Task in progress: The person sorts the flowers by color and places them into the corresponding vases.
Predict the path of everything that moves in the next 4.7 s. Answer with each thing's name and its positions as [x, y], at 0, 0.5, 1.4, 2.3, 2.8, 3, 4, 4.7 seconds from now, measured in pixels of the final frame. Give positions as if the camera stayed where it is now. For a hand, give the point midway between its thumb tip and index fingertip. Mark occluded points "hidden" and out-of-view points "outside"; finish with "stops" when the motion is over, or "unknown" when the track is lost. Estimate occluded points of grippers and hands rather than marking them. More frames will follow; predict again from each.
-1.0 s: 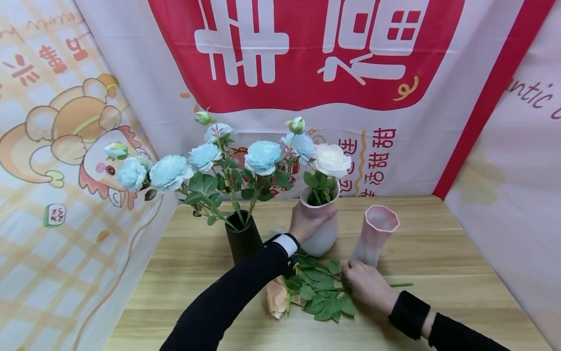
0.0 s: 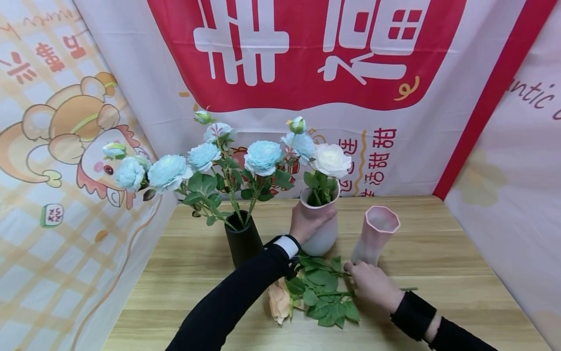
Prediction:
long-stemmed white rose: [328, 269] [330, 269] [358, 272] [365, 260] [360, 231] [358, 223] [397, 183] [431, 176]
right hand: [347, 278] [352, 276] [381, 277] [412, 272] [399, 257] [394, 255] [385, 235] [389, 225]

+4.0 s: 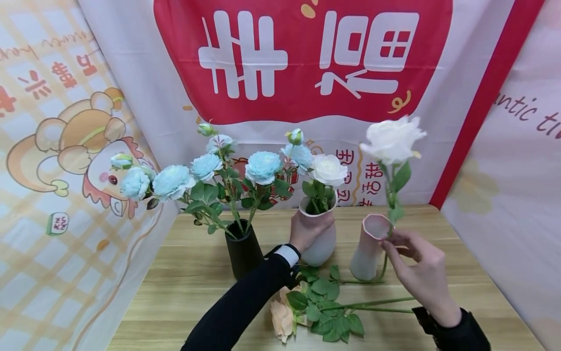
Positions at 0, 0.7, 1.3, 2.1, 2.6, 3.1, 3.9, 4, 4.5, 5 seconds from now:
long-stemmed white rose: [392, 190] [423, 183] [445, 169] [473, 181] [457, 164] [422, 147] [336, 147] [330, 165] [329, 177] [329, 177]
right hand: [381, 240] [385, 230] [389, 214] [412, 196] [397, 184] [364, 184] [319, 193] [321, 195] [340, 225] [335, 272]

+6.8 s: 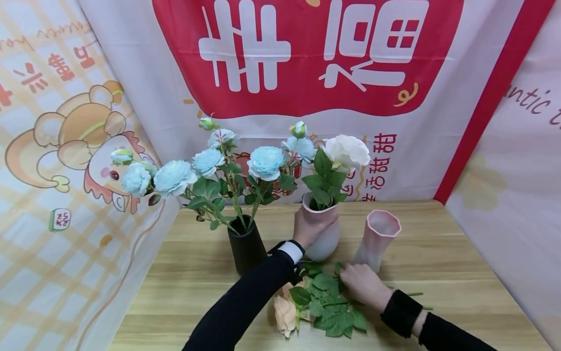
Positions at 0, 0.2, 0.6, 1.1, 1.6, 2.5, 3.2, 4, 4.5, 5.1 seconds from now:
white rose: [325, 278] [326, 276] [336, 278] [347, 278] [350, 282] [359, 227] [397, 186] [414, 154] [384, 151] [358, 160]
right hand: [343, 282] [346, 278] [356, 278] [370, 273] [377, 270] [371, 246] [364, 221] [368, 175] [348, 177] [333, 190]

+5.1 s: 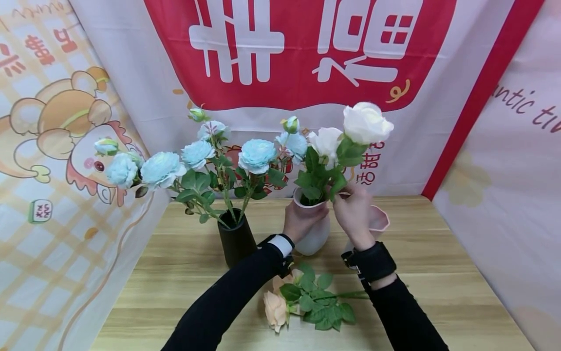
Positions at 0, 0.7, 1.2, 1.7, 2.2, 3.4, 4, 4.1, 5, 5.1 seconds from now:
white rose: [350, 156] [347, 179] [347, 168] [359, 181] [368, 186] [343, 188] stops
left hand: [313, 198] [313, 199] [313, 198] [312, 199] [312, 199] [312, 199] [313, 199] [313, 199] [322, 251] [329, 251]
right hand: [324, 186] [321, 193] [323, 188] [326, 193] [332, 187] [323, 190] [326, 255] [330, 264] [342, 293] [339, 294]

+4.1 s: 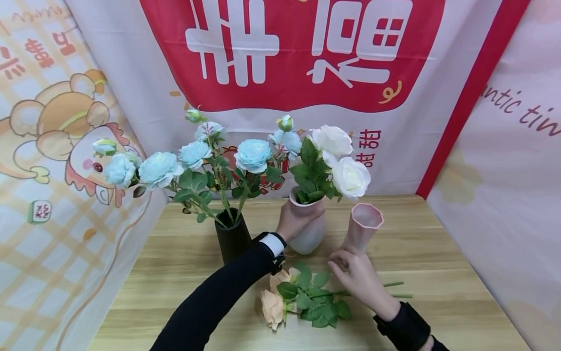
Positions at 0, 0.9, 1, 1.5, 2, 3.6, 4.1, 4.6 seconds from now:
peach rose: [316, 301] [316, 301] [316, 301] [316, 301] [318, 302] [349, 261] [380, 213] [447, 172]
left hand: [309, 198] [317, 249] [325, 249] [343, 237] [359, 227] stops
right hand: [325, 261] [338, 290] [334, 291] [332, 293] [333, 293] [374, 260] [387, 232] [414, 210]

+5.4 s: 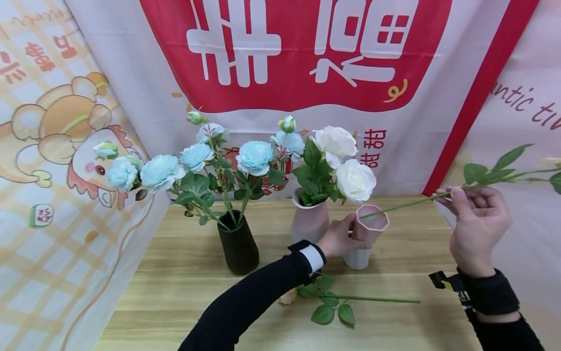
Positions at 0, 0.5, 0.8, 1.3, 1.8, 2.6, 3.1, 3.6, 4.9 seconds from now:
peach rose: [491, 179] [446, 167] [403, 167] [381, 176] [367, 179] stops
right hand: [451, 188] [405, 195] [383, 198] [376, 203] [391, 213] [363, 279] [339, 288] [339, 292] [340, 295]

